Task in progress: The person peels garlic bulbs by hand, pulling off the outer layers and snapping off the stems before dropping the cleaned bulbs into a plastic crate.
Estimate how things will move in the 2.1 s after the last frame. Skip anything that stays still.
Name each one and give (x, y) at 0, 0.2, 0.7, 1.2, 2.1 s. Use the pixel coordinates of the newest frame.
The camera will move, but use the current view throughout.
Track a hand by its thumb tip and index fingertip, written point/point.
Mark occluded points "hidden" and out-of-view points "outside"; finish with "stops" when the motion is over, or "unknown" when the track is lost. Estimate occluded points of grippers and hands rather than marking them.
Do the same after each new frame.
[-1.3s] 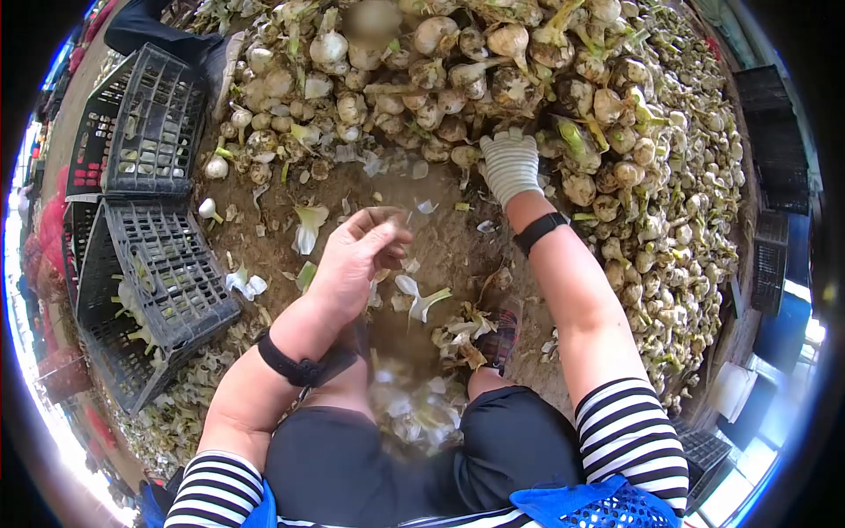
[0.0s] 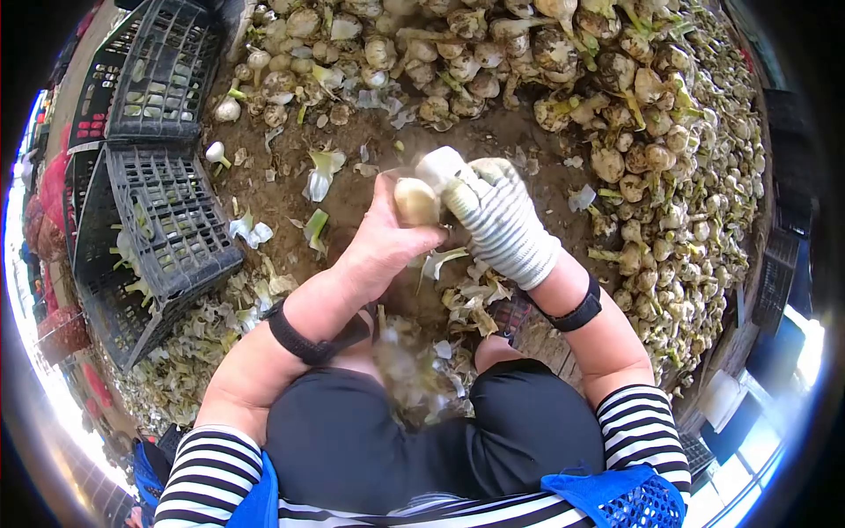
garlic bulb with green stem: (424, 194) (420, 192) (416, 189) (413, 178) (416, 189)
left hand: (439, 231)/(420, 172) (438, 229)/(420, 174) (434, 215)/(415, 177) (432, 193)/(411, 153) (414, 212)/(405, 146)
right hand: (450, 217)/(426, 174) (444, 216)/(424, 170) (439, 209)/(422, 169) (468, 151)/(465, 119) (484, 132)/(492, 106)

